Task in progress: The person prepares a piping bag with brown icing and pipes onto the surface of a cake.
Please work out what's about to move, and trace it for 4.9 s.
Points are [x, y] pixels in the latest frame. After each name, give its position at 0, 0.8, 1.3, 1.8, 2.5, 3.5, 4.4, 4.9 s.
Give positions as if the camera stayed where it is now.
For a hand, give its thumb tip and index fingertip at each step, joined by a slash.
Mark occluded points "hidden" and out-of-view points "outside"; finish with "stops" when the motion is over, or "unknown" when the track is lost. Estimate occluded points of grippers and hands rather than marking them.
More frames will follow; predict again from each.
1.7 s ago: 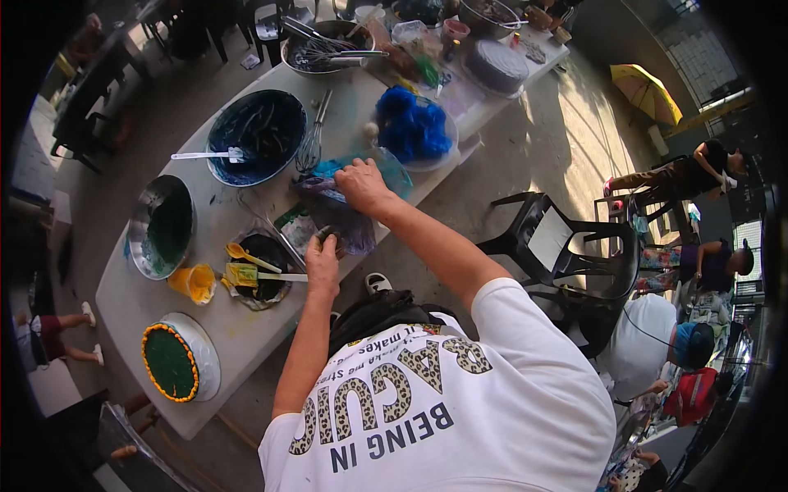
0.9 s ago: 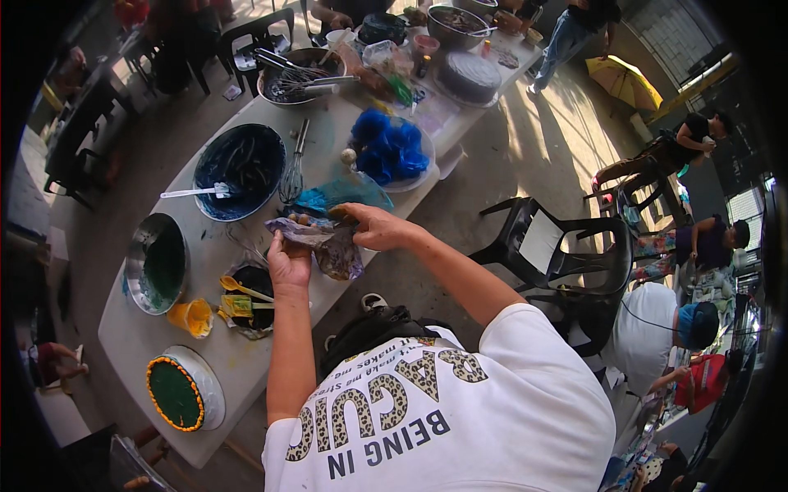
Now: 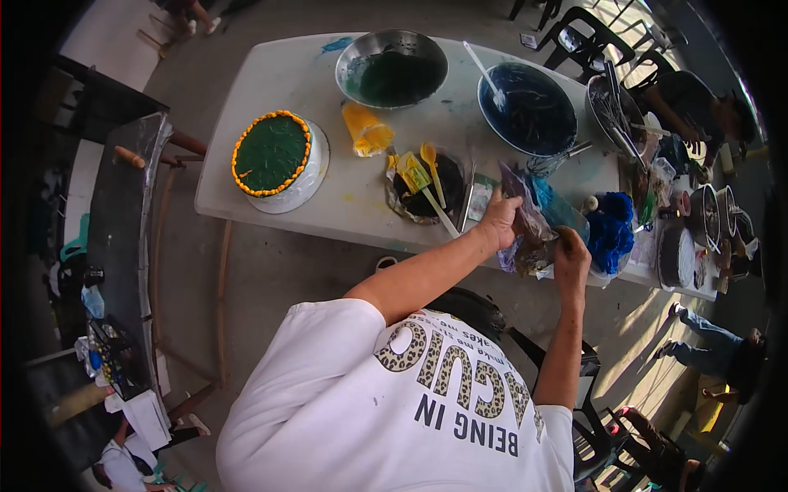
purple icing piping bag: [529, 221] [529, 204] [534, 210] [532, 214] [521, 226] [522, 222] [551, 342] [485, 446]
left hand: [523, 196]/[517, 184] [516, 193]/[508, 176] [525, 199]/[521, 188] [521, 200]/[522, 196] [519, 216]/[520, 223] [523, 205]/[528, 209] [582, 303]/[588, 300] [526, 421]/[530, 414]
right hand: [560, 242]/[559, 229] [546, 227]/[556, 206] [555, 225]/[555, 219] [549, 222]/[546, 218] [547, 216]/[545, 211] [544, 223]/[547, 212] [540, 374]/[547, 365] [478, 471]/[486, 466]

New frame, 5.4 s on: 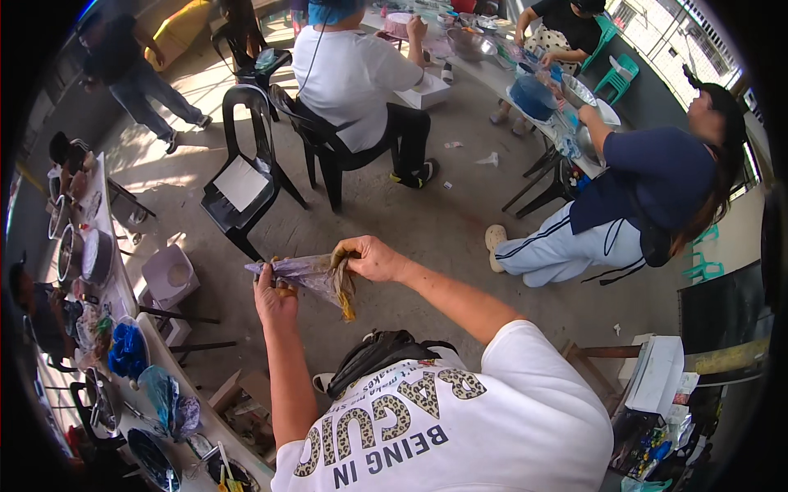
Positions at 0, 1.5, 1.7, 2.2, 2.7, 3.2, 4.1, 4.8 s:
purple icing piping bag: [313, 272] [275, 475] outside outside outside outside outside [212, 443]
left hand: [265, 264]/[266, 264] outside/[258, 489] outside outside outside outside outside [218, 461]/[206, 466]
right hand: [346, 263]/[335, 263] [279, 463]/[283, 460] outside/[289, 491] outside outside outside outside/[257, 486] [203, 418]/[209, 418]

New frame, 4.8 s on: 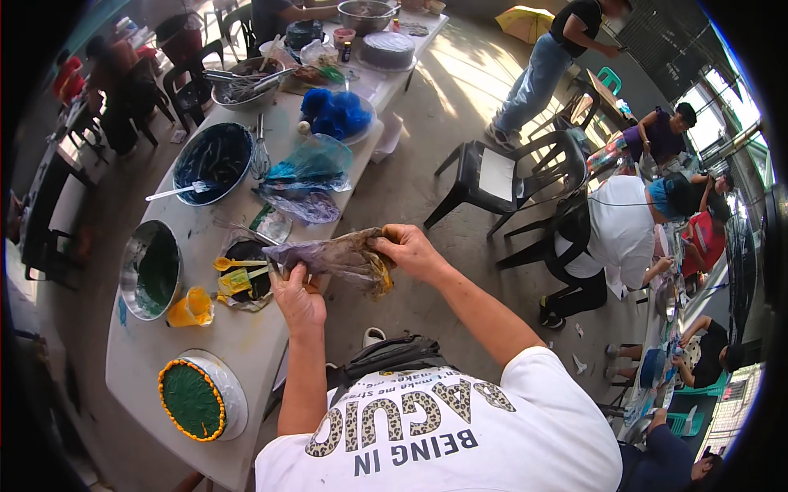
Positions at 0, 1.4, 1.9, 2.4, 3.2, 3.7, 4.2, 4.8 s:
purple icing piping bag: [332, 256] [320, 185] [319, 173] [333, 160] [306, 184] [315, 192] [304, 196] [289, 196]
left hand: [302, 265]/[278, 247] [315, 186]/[310, 180] [314, 171]/[303, 167] [318, 163]/[303, 154] [292, 185]/[281, 180] [297, 193]/[291, 196] [288, 193]/[277, 201] [309, 174]/[296, 177]
right hand: [373, 243]/[372, 248] [366, 186]/[353, 179] [351, 171]/[341, 166] [358, 155]/[347, 151] [337, 169]/[329, 167] [339, 175]/[332, 175] [328, 175]/[323, 172] [358, 65]/[354, 64]

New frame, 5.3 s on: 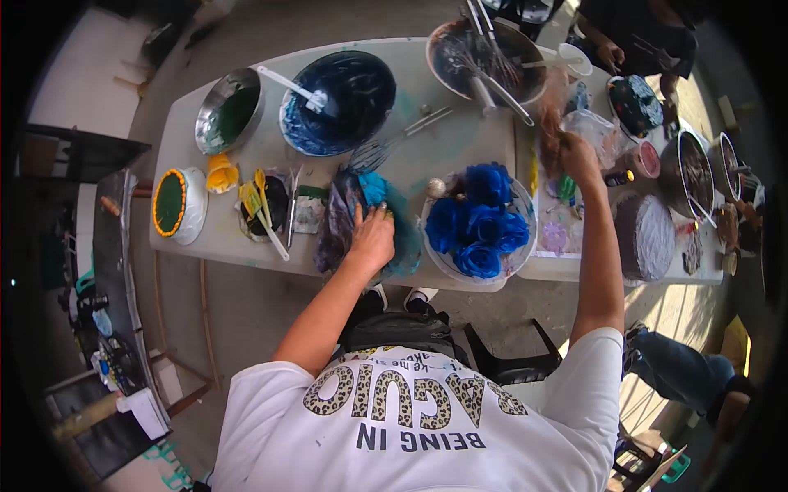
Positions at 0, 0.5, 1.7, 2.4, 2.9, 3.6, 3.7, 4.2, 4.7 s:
brown icing piping bag: [553, 121] [553, 121] [553, 121] [547, 101] [584, 136] [597, 150] [600, 150] [614, 167] [594, 220]
left hand: [382, 233]/[383, 215] [389, 232]/[388, 215] [381, 237]/[384, 214] [379, 239]/[380, 214] [379, 237]/[383, 213] [378, 237]/[382, 211] [379, 234]/[383, 211] [570, 163]/[584, 176] [536, 162]/[562, 166]
right hand: [557, 143]/[553, 134] [573, 132]/[577, 121] [590, 139]/[591, 134] [536, 107]/[555, 107] [585, 127]/[584, 124] [605, 151]/[600, 140] [609, 153]/[604, 141] [627, 183]/[624, 165] [601, 254]/[612, 236]

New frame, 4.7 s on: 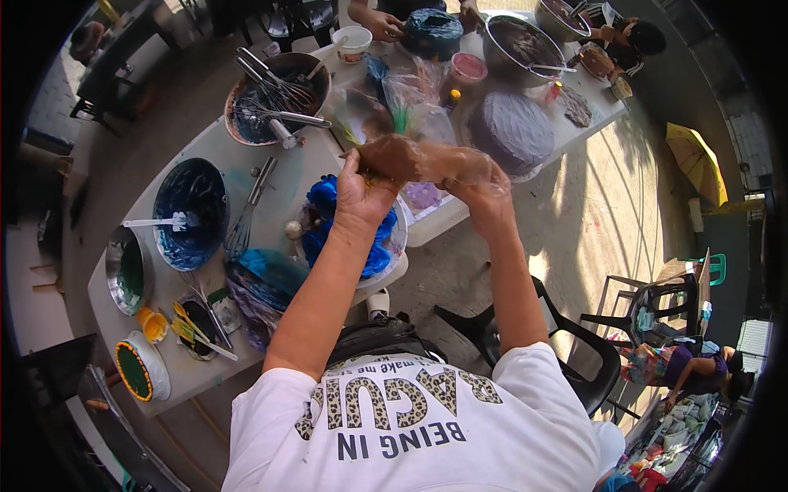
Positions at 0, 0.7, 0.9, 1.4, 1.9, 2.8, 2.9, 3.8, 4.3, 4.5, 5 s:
brown icing piping bag: [419, 161] [406, 179] [407, 183] [393, 190] [399, 191] [354, 206] [342, 211] [197, 346] [173, 336] [161, 350] [162, 351]
left hand: [354, 149]/[380, 135] [355, 148]/[373, 141] [356, 147]/[374, 144] [344, 143]/[360, 147] [344, 159]/[368, 151] [317, 168]/[345, 151] [307, 175]/[333, 155] [195, 343]/[194, 333] [171, 330]/[168, 313] [168, 345]/[179, 333] [143, 349]/[143, 346]
right hand: [448, 183]/[451, 159] [452, 198]/[437, 177] [445, 211]/[432, 181] [446, 202]/[442, 191] [464, 189]/[465, 169] [354, 181]/[352, 168] [335, 188]/[335, 172] [163, 357]/[160, 350] [137, 345]/[134, 338] [137, 336]/[136, 329] [142, 336]/[142, 325]

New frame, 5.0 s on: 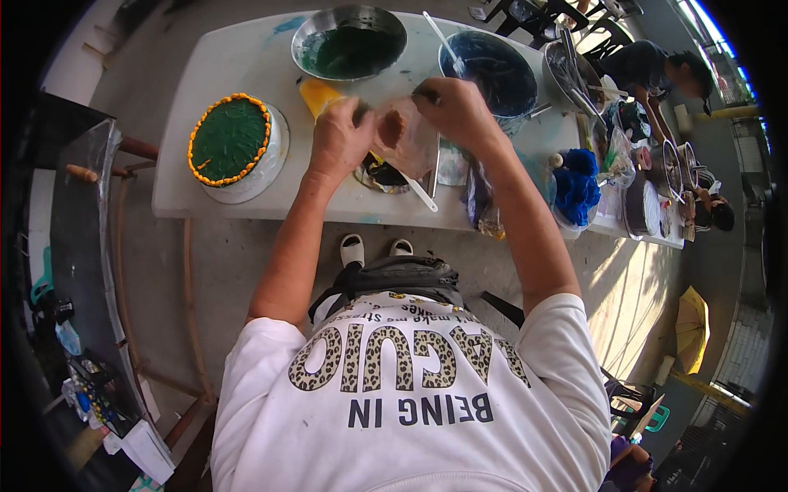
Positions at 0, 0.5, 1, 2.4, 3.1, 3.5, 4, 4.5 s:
brown icing piping bag: [401, 135] [404, 144] [421, 176] [412, 197] [414, 190] [423, 193] stops
left hand: [371, 111]/[362, 110] [378, 112]/[375, 120] [407, 162]/[432, 161] [415, 232]/[403, 243] [265, 208]/[276, 193] [258, 193]/[267, 179] [259, 197]/[266, 187] [265, 197]/[272, 188]
right hand: [420, 100]/[420, 93] [412, 110]/[411, 98] [449, 163]/[445, 153] [412, 216]/[405, 216] [415, 218]/[414, 209] [422, 218]/[419, 215] stops

